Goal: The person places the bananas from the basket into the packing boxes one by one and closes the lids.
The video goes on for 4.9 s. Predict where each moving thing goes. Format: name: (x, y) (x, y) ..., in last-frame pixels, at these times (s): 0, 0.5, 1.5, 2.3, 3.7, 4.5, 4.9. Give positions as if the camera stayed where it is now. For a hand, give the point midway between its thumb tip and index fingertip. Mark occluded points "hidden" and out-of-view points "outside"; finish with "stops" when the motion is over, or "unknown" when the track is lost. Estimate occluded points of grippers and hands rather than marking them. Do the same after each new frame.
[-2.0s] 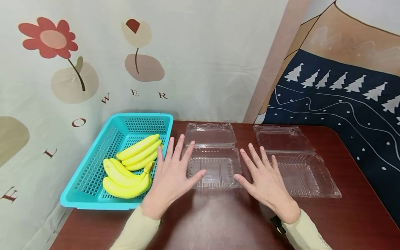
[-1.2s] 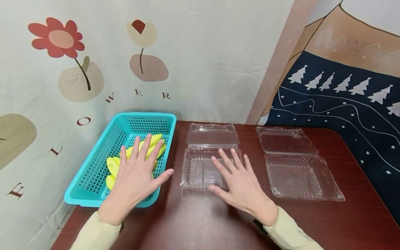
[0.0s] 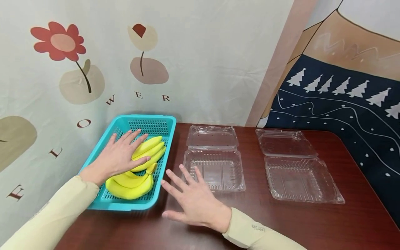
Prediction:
bunch of yellow bananas: (148, 153) (148, 153) (146, 154) (141, 146) (154, 142) (184, 147) (198, 154)
left hand: (142, 147) (142, 152) (141, 153) (132, 146) (143, 145) (171, 150) (186, 158)
right hand: (156, 198) (149, 203) (149, 203) (155, 201) (202, 179) (218, 177) (222, 178)

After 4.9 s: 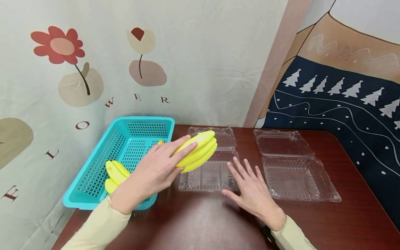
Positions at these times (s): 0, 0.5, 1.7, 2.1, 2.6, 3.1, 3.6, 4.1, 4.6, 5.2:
bunch of yellow bananas: (194, 152) (210, 165) (216, 168) (215, 170) (215, 170) (217, 171) (217, 171) (217, 171) (220, 171) (221, 172)
clear plastic clamshell box: (211, 166) (211, 166) (211, 166) (211, 166) (211, 166) (211, 166) (211, 166) (211, 166) (214, 162) (219, 164)
left hand: (184, 158) (202, 169) (210, 171) (209, 170) (209, 169) (210, 170) (211, 170) (217, 170) (216, 168) (198, 157)
right hand: (220, 178) (226, 177) (229, 178) (229, 178) unknown

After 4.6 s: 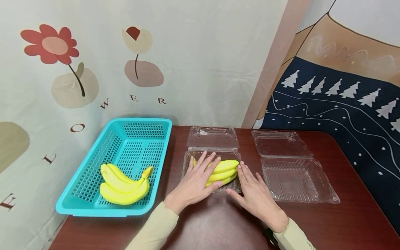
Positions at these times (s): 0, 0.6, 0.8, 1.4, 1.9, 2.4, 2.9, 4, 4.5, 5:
left hand: (215, 170) (196, 159) (194, 157) (189, 145) (184, 142) (184, 140) (184, 140) (183, 138) (182, 137) (180, 136)
right hand: (228, 179) (232, 180) (231, 173) (230, 148) (234, 142) unknown

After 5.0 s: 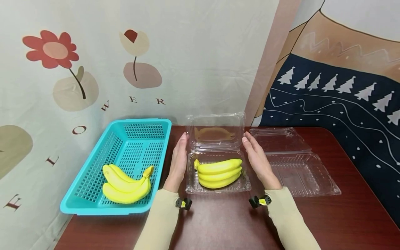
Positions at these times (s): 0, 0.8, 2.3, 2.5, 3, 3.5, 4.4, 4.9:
clear plastic clamshell box: (217, 160) (218, 163) (218, 167) (218, 168) stops
left hand: (179, 135) (178, 140) (179, 145) unknown

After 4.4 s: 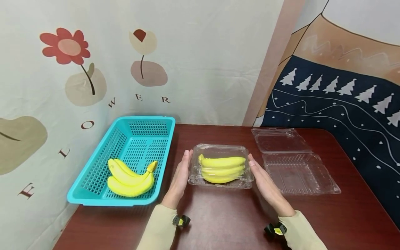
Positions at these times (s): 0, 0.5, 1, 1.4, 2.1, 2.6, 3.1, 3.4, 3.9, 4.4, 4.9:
left hand: (185, 152) (184, 154) (186, 167) (187, 170) stops
right hand: (245, 158) (245, 161) (245, 170) (243, 172) (243, 173) (242, 174) (242, 175) (243, 175) (242, 173) stops

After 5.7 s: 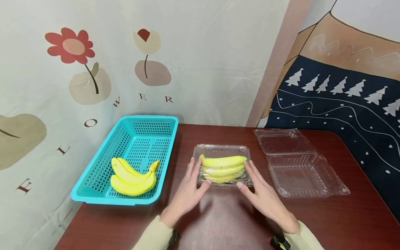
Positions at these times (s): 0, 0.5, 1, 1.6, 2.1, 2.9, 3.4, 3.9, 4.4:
bunch of yellow bananas: (223, 169) (221, 162) (220, 155) (219, 147) (220, 144) stops
clear plastic clamshell box: (222, 165) (219, 158) (219, 151) (218, 144) (219, 141) stops
left hand: (199, 168) (198, 161) (198, 151) (198, 143) (199, 140) (200, 144) (202, 156) (192, 166) (166, 166)
right hand: (236, 173) (232, 164) (231, 154) (229, 144) (229, 141) (228, 145) (231, 151) (231, 160) unknown

